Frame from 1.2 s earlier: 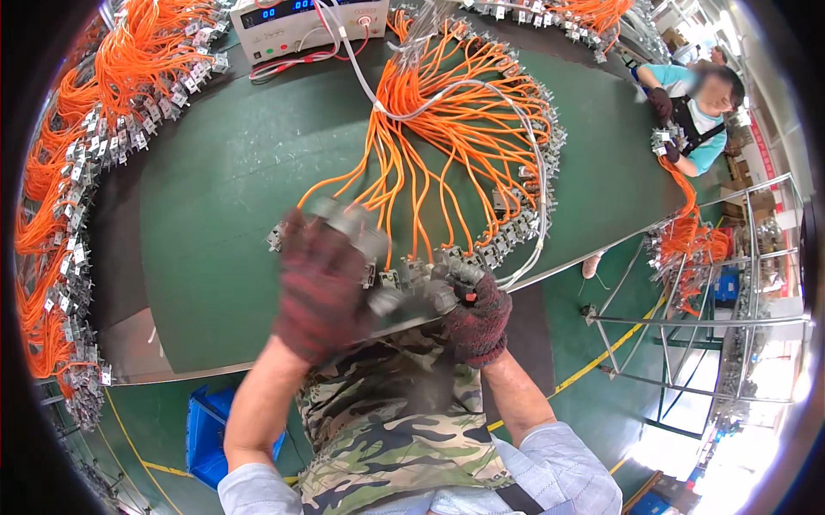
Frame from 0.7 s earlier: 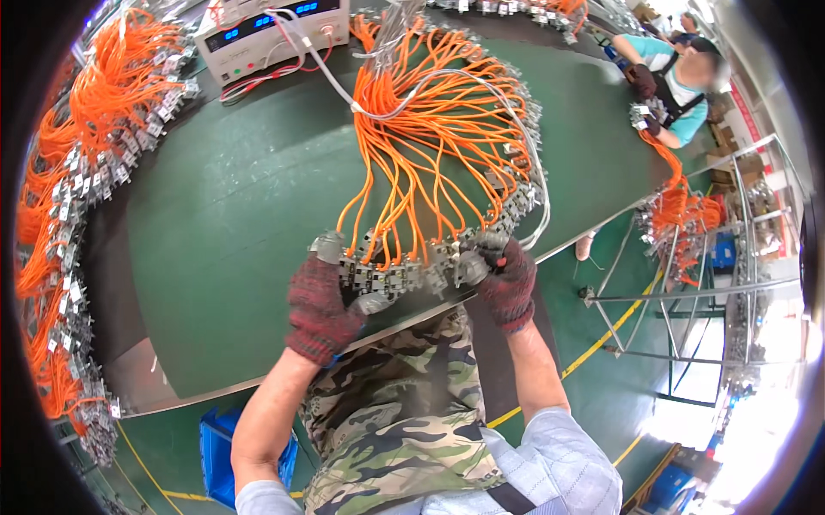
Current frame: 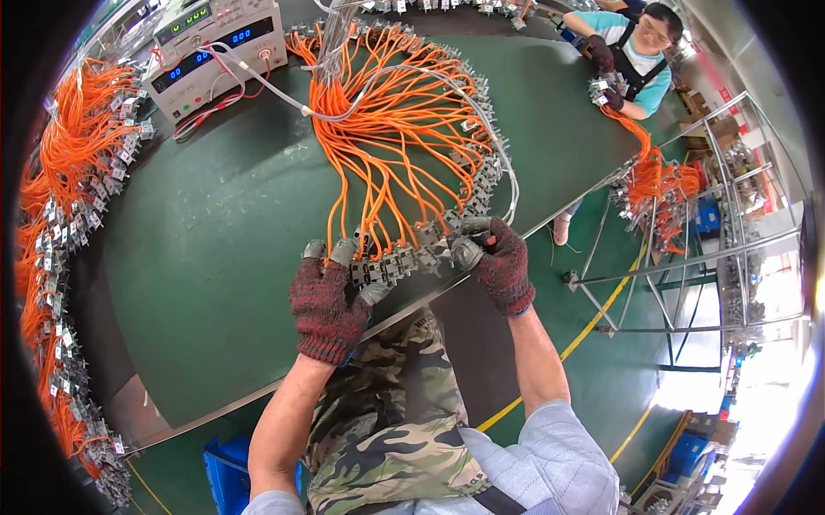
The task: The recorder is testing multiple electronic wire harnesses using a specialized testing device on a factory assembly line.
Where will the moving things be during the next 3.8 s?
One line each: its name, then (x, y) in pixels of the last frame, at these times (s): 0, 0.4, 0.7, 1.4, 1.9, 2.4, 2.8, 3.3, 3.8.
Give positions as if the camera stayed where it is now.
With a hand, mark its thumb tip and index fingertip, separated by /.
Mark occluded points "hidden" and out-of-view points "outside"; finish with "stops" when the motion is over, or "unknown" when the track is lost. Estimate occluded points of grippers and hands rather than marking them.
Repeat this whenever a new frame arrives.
test probe with white cable: (473, 237) (469, 243) (467, 259) (448, 273) (438, 280) (421, 288) (403, 292) (404, 278) (391, 275)
left hand: (375, 288)/(341, 247) (376, 288)/(342, 246) (377, 287)/(342, 246) (383, 288)/(349, 242) (383, 290)/(349, 246) (382, 291)/(348, 247) (376, 292)/(334, 240) (370, 293)/(339, 221) (375, 298)/(342, 217)
right hand: (458, 245)/(460, 228) (449, 254)/(452, 234) (442, 265)/(455, 245) (427, 281)/(441, 260) (419, 285)/(431, 264) (402, 294)/(416, 270) (384, 298)/(398, 278) (383, 288)/(395, 263) (386, 285)/(382, 260)

